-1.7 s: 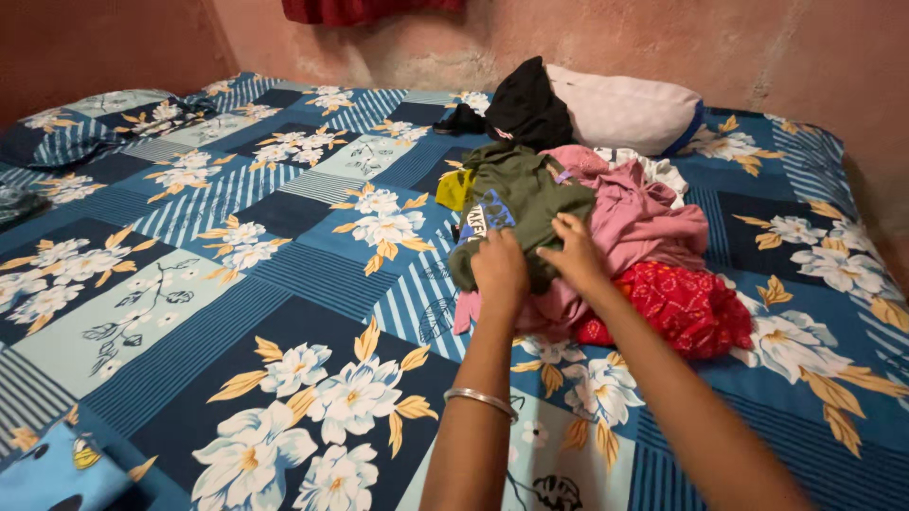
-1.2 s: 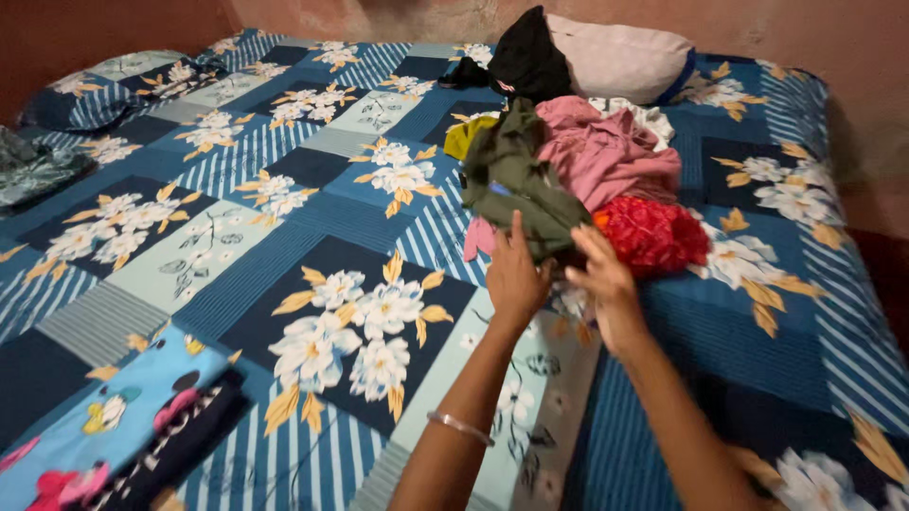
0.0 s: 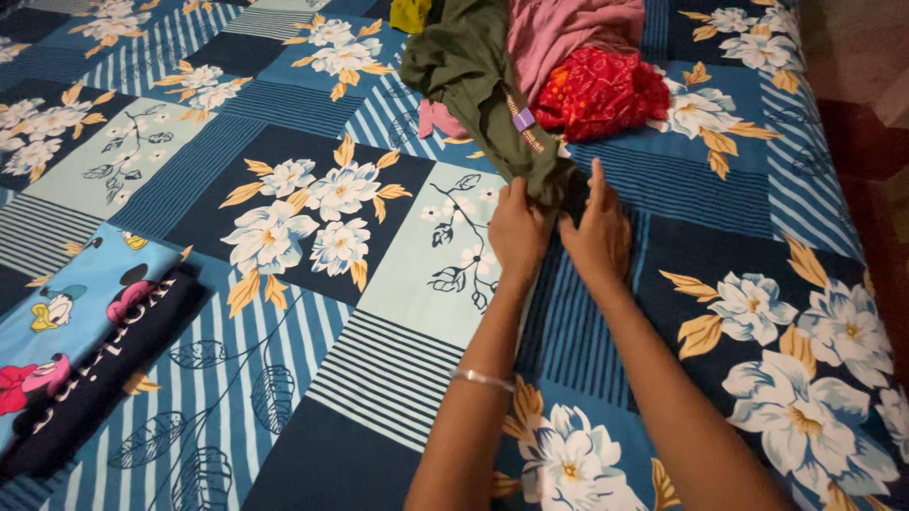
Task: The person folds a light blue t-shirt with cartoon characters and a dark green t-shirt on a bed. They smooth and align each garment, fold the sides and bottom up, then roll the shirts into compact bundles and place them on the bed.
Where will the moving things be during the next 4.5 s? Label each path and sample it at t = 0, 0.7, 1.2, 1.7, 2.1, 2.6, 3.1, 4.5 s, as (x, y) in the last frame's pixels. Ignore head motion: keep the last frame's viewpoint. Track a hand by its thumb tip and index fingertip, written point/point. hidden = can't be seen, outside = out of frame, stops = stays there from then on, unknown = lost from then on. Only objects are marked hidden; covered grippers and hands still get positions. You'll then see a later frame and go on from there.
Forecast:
dark green t-shirt: (480, 92) (516, 158) (531, 196) (530, 208) (550, 246) (557, 278) (583, 276) (539, 306)
left hand: (534, 201)/(528, 190) (590, 304)/(582, 305) (585, 305)/(543, 262) (586, 299)/(588, 279) (585, 316)/(548, 254) (554, 288)/(553, 268) (516, 266)/(527, 246) (387, 250)/(414, 247)
right hand: (561, 215)/(600, 156) (675, 244)/(659, 229) (641, 321)/(649, 282) (700, 287)/(666, 276) (643, 370)/(614, 339) (599, 318)/(619, 276) (679, 290)/(691, 277) (721, 302)/(737, 267)

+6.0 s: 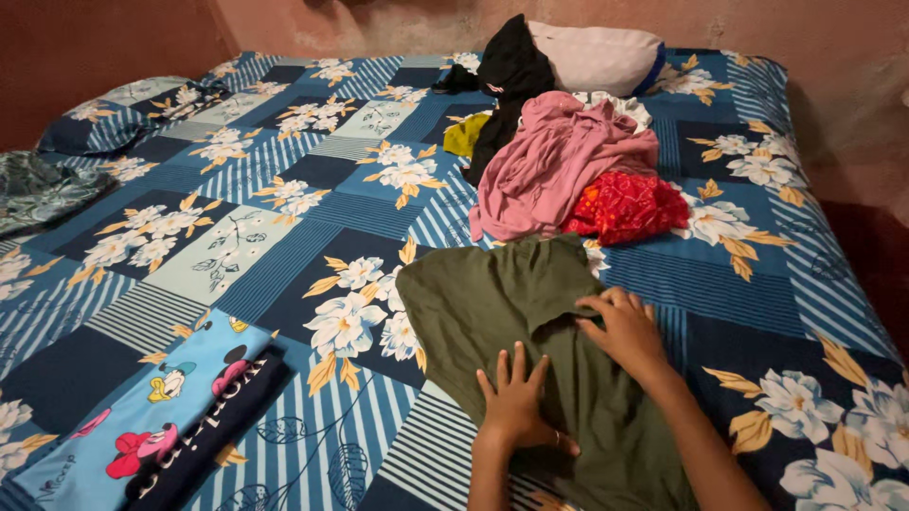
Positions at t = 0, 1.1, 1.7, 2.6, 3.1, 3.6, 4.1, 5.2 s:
dark green t-shirt: (547, 362) (548, 326) (530, 309) (558, 323) (571, 338) (598, 360) (576, 359) (578, 355)
left hand: (574, 459)/(543, 358) (566, 384)/(552, 354) (492, 355)/(513, 346) (544, 369)/(543, 359) (589, 430)/(584, 369) (583, 432)/(548, 408) (652, 473)/(646, 413) (690, 370)/(668, 339)
right hand: (580, 327)/(586, 299) (627, 381)/(616, 354) (587, 344)/(579, 346) (761, 347)/(780, 330) (718, 373)/(743, 361) (770, 373)/(809, 359) (707, 406)/(702, 367) (601, 362)/(600, 346)

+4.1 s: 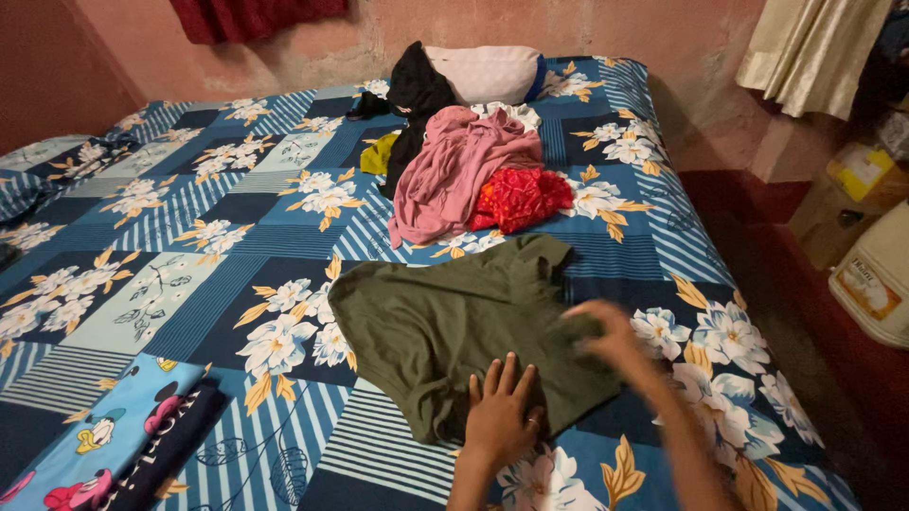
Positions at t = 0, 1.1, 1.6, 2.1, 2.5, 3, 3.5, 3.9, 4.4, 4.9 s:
dark green t-shirt: (469, 334) (476, 332) (471, 336) (498, 332) (503, 325) (518, 340) (502, 342) (510, 341) (496, 363) (479, 380)
left hand: (538, 415)/(529, 367) (567, 326)/(548, 303) (569, 327)/(555, 310) (564, 318)/(540, 285) (568, 338)/(527, 305) (553, 404)/(491, 355) (416, 420)/(365, 404) (378, 424)/(385, 386) (355, 412)/(378, 395) (329, 467)/(301, 449)
right hand: (577, 351)/(568, 319) (493, 332)/(492, 320) (520, 318)/(514, 303) (633, 279)/(642, 257) (673, 294)/(678, 291) (725, 343)/(733, 331) (486, 478)/(470, 400) (512, 392)/(498, 374) (498, 410)/(462, 451) (493, 503)/(474, 466)

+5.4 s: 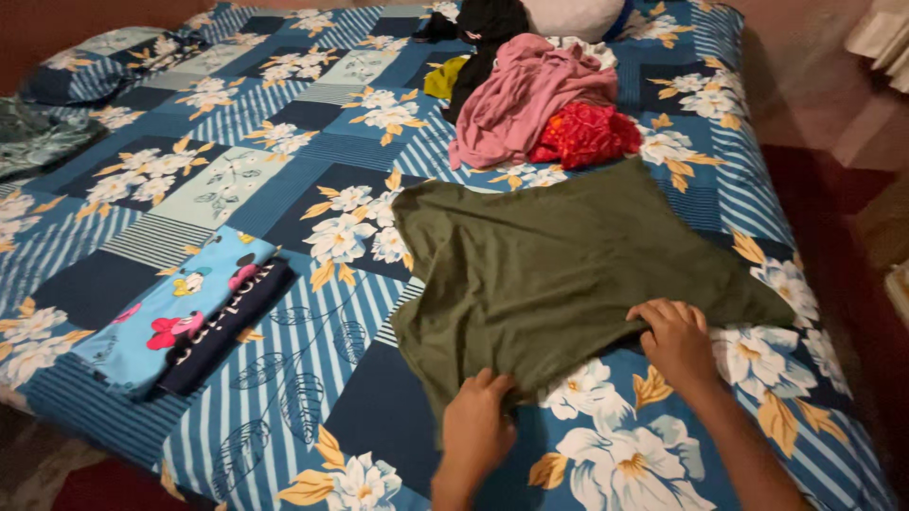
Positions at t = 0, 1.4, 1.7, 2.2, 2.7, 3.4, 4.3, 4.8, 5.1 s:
dark green t-shirt: (554, 284) (556, 277) (554, 286) (542, 278) (539, 273) (533, 250) (530, 239) (527, 234) (538, 243)
left hand: (503, 413)/(511, 382) (394, 302)/(383, 284) (426, 273)/(407, 268) (393, 257)/(375, 254) (390, 256)/(377, 251) (394, 187)/(384, 203) (430, 253)/(425, 236) (382, 178)/(375, 165) (424, 215)/(416, 196)
right hand: (647, 334)/(634, 318) (493, 338)/(492, 315) (420, 394)/(414, 367) (433, 412)/(408, 379) (429, 385)/(428, 379) (421, 242)/(432, 215) (430, 251)/(433, 225) (429, 238)/(436, 215) (444, 233)/(448, 217)

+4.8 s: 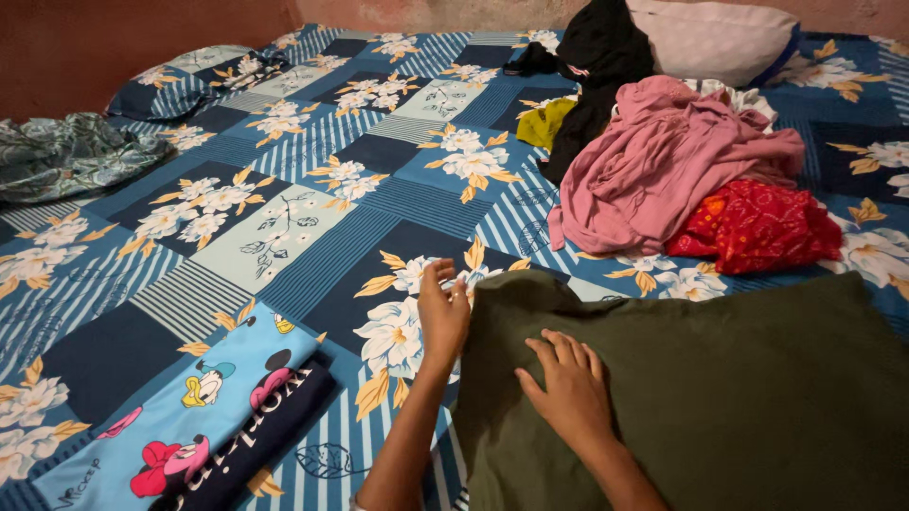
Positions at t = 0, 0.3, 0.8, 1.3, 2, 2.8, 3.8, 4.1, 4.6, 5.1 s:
dark green t-shirt: (682, 405) (690, 410) (704, 432) (690, 410) (737, 492) (742, 493) outside (732, 508) (724, 466) (727, 457)
left hand: (467, 281)/(458, 262) (515, 332)/(506, 302) (604, 391)/(576, 331) (503, 286)/(486, 268) (504, 423)/(518, 377) (598, 435)/(569, 398) outside outside (536, 468)/(537, 443) (529, 505)/(525, 436)
right hand: (522, 374)/(534, 340) (543, 367)/(550, 342) (639, 365)/(642, 332) (779, 319)/(769, 290) (892, 358)/(888, 341) (780, 369)/(777, 339) outside outside outside outside

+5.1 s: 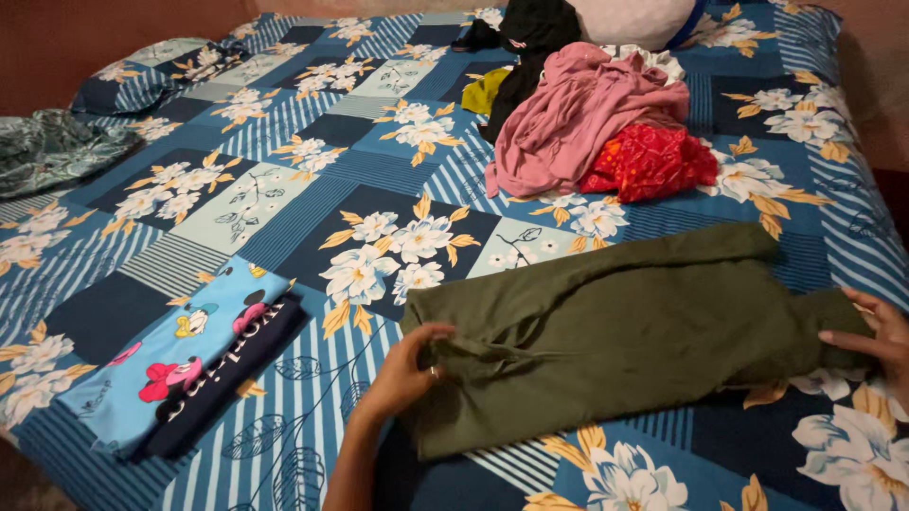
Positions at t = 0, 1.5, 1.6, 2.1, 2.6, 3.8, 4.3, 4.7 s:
left hand: (455, 376)/(453, 330) (739, 418)/(711, 337) (753, 431)/(732, 348) (755, 436)/(726, 352) (756, 413)/(723, 351) (714, 381)/(699, 329) (715, 379)/(691, 322) (582, 384)/(561, 334)
right hand: (846, 313)/(834, 289) (845, 321)/(838, 319) (811, 322)/(835, 293) (885, 343)/(878, 340) (765, 286)/(785, 307) (699, 299)/(716, 260) (747, 327)/(760, 284) (626, 403)/(630, 350)

